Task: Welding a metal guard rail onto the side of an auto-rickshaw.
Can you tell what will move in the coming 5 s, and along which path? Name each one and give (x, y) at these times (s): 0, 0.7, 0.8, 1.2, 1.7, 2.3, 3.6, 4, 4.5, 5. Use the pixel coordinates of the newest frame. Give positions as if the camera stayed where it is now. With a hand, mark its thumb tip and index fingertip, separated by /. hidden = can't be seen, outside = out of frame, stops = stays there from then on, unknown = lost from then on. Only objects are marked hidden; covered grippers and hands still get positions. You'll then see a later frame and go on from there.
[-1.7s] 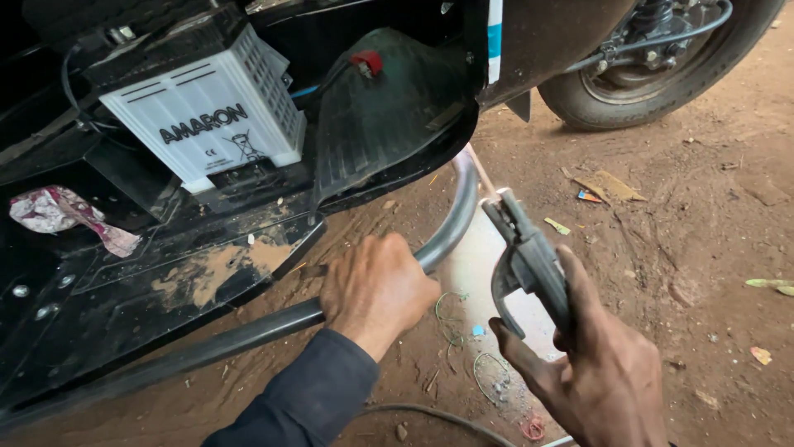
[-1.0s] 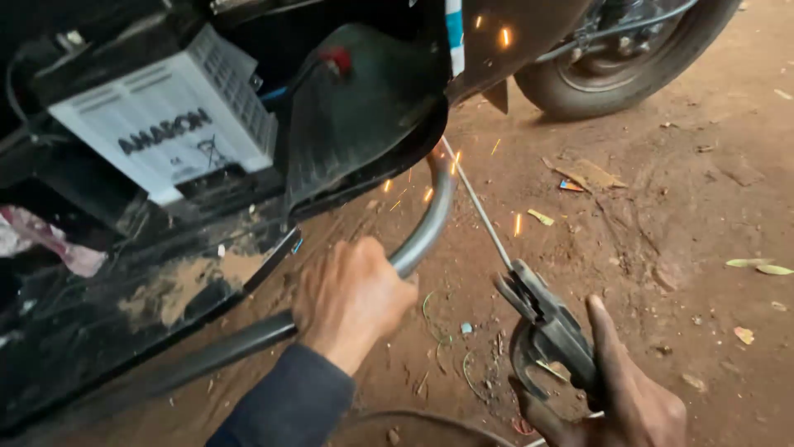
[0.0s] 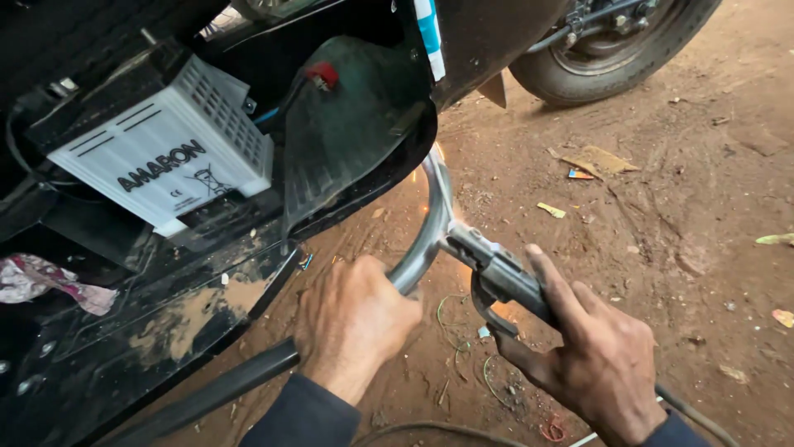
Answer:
welding electrode holder with rod: (501, 273) (479, 253) (477, 251) (507, 242) (497, 231) (637, 347) (526, 259) (527, 261) (488, 265) (481, 246)
right hand: (495, 336)/(533, 237) (476, 330)/(522, 227) (473, 326)/(519, 229) (477, 315)/(536, 236) (486, 320)/(537, 229) (616, 407)/(678, 316) (498, 332)/(552, 233) (506, 334)/(562, 240) (488, 338)/(530, 241) (480, 322)/(532, 238)

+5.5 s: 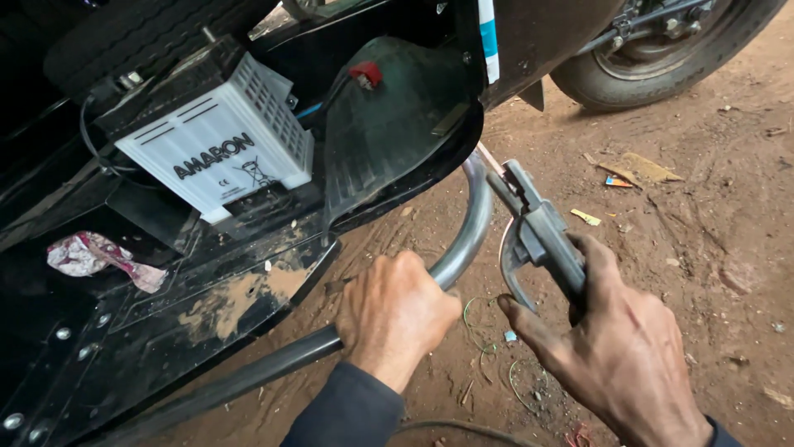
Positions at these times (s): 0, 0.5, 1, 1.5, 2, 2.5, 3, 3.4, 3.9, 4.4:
welding electrode holder with rod: (541, 231) (595, 285) (619, 293) (579, 242) (573, 242) (545, 240) (550, 232) (614, 372) (583, 309) (590, 287)
left hand: (449, 294)/(423, 300) (451, 291)/(434, 287) (454, 295)/(437, 294) (446, 296)/(430, 299) (457, 293)/(435, 293) (458, 291)/(440, 293) (449, 295)/(438, 296) (461, 296)/(439, 296) (457, 298)/(437, 302) (471, 304)/(439, 308)
right hand: (515, 309)/(587, 239) (566, 356)/(634, 267) (587, 361)/(659, 276) (549, 313)/(606, 227) (542, 322)/(604, 259) (516, 312)/(579, 231) (517, 307)/(576, 233) (643, 381)/(648, 343) (575, 378)/(631, 284) (568, 352)/(625, 259)

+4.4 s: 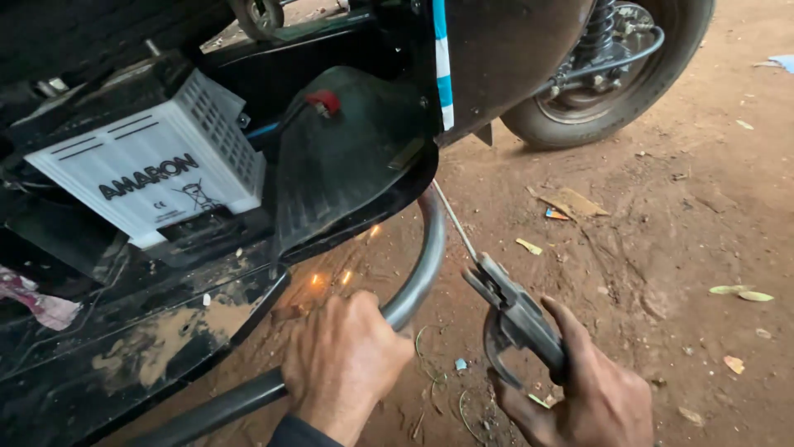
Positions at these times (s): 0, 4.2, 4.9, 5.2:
welding electrode holder with rod: (519, 315) hidden (510, 281) (520, 258)
left hand: (407, 334)/(375, 338) (411, 323)/(380, 325) (417, 334)/(389, 345) (422, 328)/(392, 335)

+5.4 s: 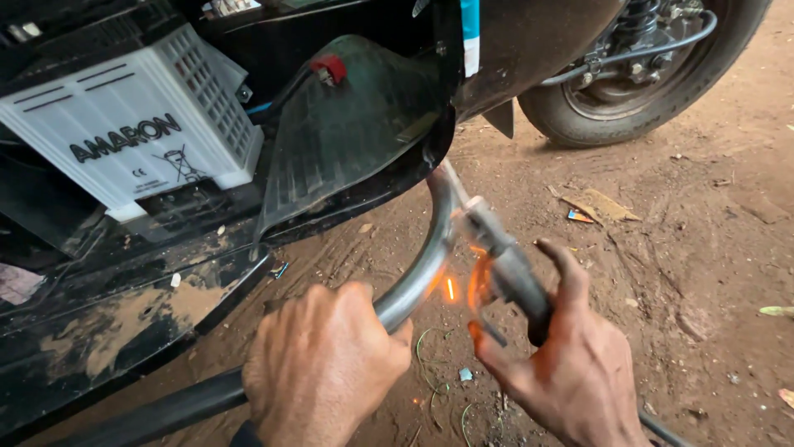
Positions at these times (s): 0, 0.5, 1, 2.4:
welding electrode holder with rod: (507, 266) (507, 252) (494, 251) (489, 250)
left hand: (400, 329)/(361, 330) (400, 330)/(365, 334) (385, 328)/(370, 329) (379, 322)/(369, 333)
right hand: (479, 335)/(556, 235) (488, 331)/(565, 229) (472, 333)/(558, 239) (455, 326)/(555, 239)

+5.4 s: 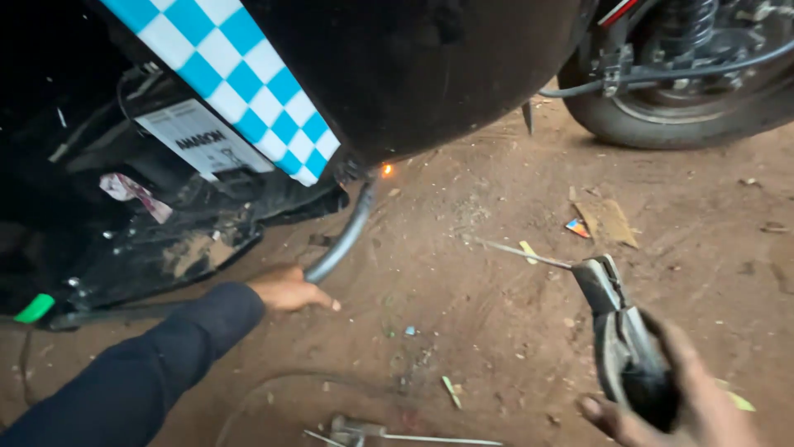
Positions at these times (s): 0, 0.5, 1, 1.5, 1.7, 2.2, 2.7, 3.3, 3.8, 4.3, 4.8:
welding electrode holder with rod: (620, 335) (529, 338) (457, 340) (413, 308) (415, 303) (422, 315) (417, 308) (424, 312) (421, 309) (428, 316) (415, 309)
left hand: (334, 307)/(295, 308) (319, 271)/(295, 278) (319, 268)/(295, 270) (312, 272)/(292, 269) (317, 273)/(296, 268) (314, 282)/(285, 298) (313, 282)/(293, 280) (322, 278)/(303, 280) (320, 282)/(298, 277) (322, 286)/(296, 296) (319, 280)/(303, 265)

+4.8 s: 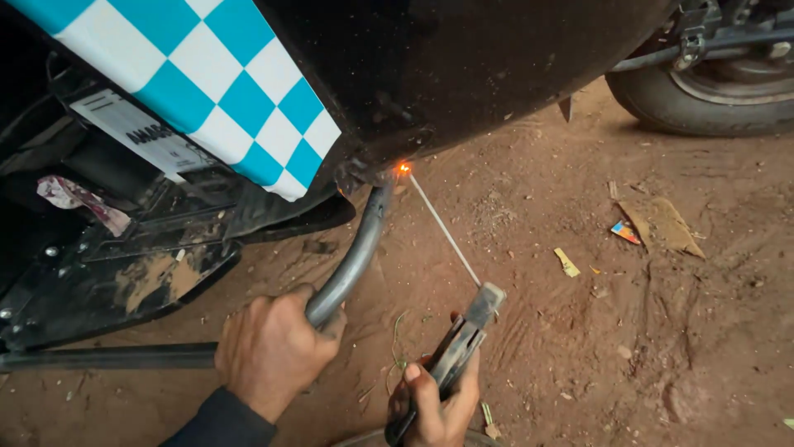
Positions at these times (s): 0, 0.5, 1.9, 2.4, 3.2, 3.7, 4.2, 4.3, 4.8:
welding electrode holder with rod: (460, 344) (456, 335) (471, 346) (458, 330) (457, 328) (471, 339) (458, 345) (451, 346) (450, 334)
left hand: (339, 315)/(317, 294) (337, 307)/(314, 288) (339, 322)/(318, 327) (338, 318)/(316, 326) (324, 336)/(298, 334) (321, 335)/(299, 331) (327, 356)/(293, 370) (322, 360)/(282, 387) (305, 358)/(273, 344)
right hand: (414, 367)/(458, 315) (412, 357)/(453, 308) (434, 365)/(468, 318) (426, 354)/(452, 304) (440, 354)/(453, 302) (456, 362)/(461, 318) (438, 380)/(449, 319) (427, 381)/(442, 326) (428, 379)/(444, 316)

